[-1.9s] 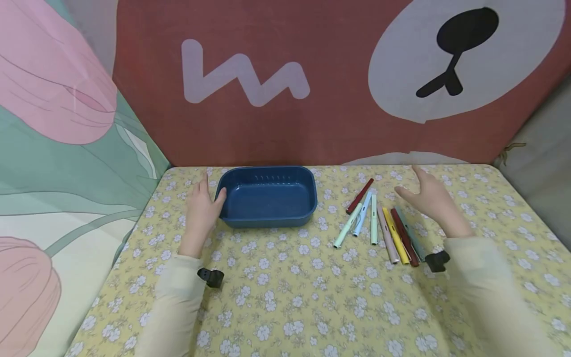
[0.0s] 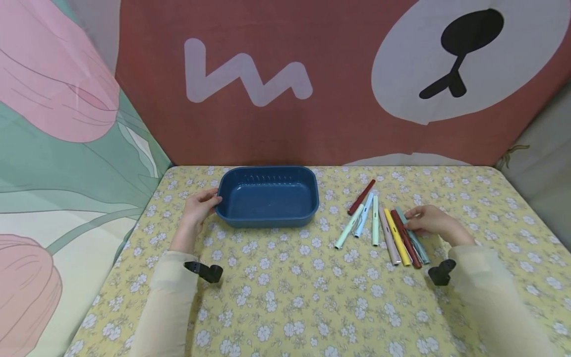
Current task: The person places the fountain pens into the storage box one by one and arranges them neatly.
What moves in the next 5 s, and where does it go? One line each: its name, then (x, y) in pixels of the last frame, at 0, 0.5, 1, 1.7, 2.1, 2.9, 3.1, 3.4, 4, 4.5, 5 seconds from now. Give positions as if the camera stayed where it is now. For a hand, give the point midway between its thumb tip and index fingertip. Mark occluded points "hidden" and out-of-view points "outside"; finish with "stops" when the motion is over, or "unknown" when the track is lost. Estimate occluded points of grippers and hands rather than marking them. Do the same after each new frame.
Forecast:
blue plastic storage box: (268, 196) (268, 196) (267, 197) (275, 201) (279, 205) (285, 213) stops
gray-green fountain pen: (413, 235) (413, 231) (413, 220) (383, 206) (359, 198) (317, 197) (309, 199) (298, 203) (281, 210) (274, 213) (270, 215)
left hand: (220, 193) (221, 193) (221, 192) (227, 195) (230, 198) (236, 207) (235, 208) (236, 199) stops
right hand: (408, 222) (409, 215) (410, 205) (381, 190) (358, 183) (318, 182) (311, 184) (301, 189) (284, 198) (277, 204) (270, 209)

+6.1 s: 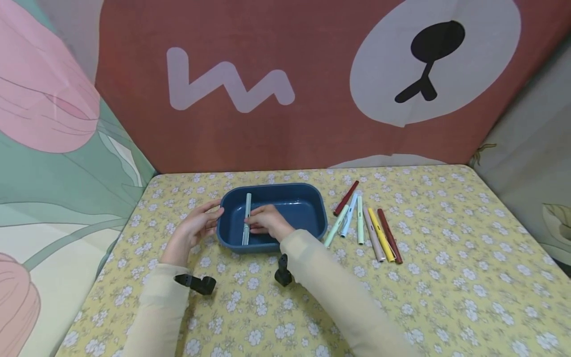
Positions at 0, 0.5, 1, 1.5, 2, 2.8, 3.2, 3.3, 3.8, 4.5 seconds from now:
right hand: (248, 218) (244, 220) (244, 224) (244, 225) (244, 224) (246, 221) (246, 218) (246, 216) (254, 203) (315, 177)

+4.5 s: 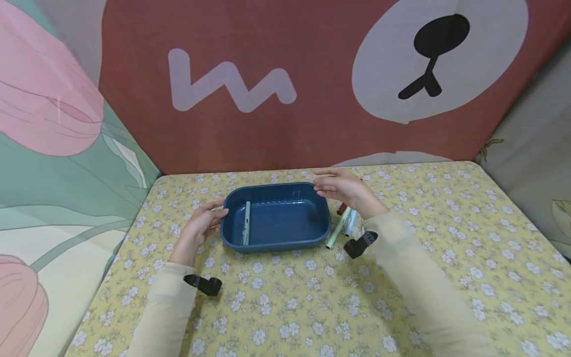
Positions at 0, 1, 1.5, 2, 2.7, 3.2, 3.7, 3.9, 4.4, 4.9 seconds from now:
red fountain pen: (395, 234) (395, 234) (395, 234) (395, 234) (395, 234) (395, 235) (397, 229) (399, 227) (397, 219) (377, 204)
right hand: (318, 176) (387, 192) (399, 201) (396, 210) (389, 215) (389, 220) (393, 213) (393, 211) (393, 203) (377, 188)

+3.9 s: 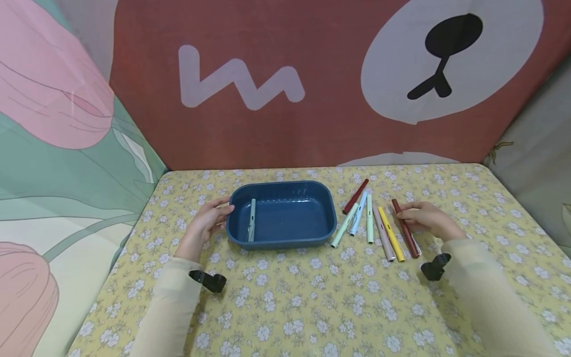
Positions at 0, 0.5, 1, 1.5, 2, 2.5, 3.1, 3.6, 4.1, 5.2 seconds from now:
red fountain pen: (405, 228) (404, 220) (384, 205) (358, 190) (330, 190) (309, 195) (286, 205) (274, 211) (265, 214) (258, 218)
right hand: (399, 212) (399, 204) (384, 188) (359, 176) (334, 173) (312, 180) (288, 190) (276, 197) (267, 201) (260, 216)

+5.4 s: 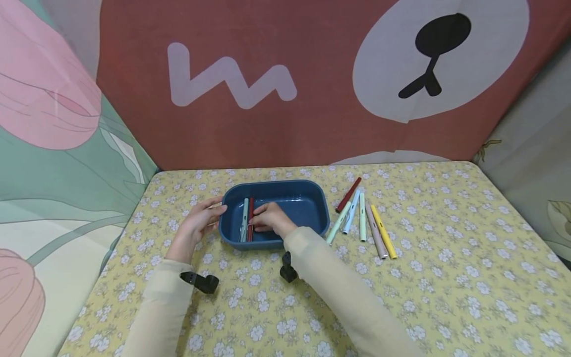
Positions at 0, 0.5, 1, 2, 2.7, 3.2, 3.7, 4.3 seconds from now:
right hand: (253, 219) (253, 218) (254, 215) (270, 191) (335, 174) (364, 185) (377, 198) (381, 206)

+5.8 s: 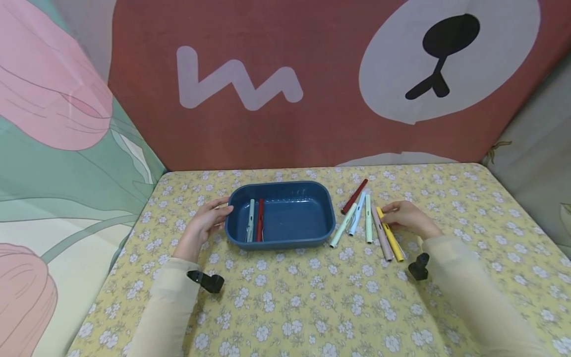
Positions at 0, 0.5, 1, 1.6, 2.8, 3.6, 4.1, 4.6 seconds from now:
yellow fountain pen: (391, 234) (391, 232) (395, 224) (393, 208) (342, 188) (311, 198) (294, 207) (282, 211)
right hand: (383, 216) (385, 214) (390, 206) (389, 187) (346, 167) (315, 177) (296, 186) (283, 193)

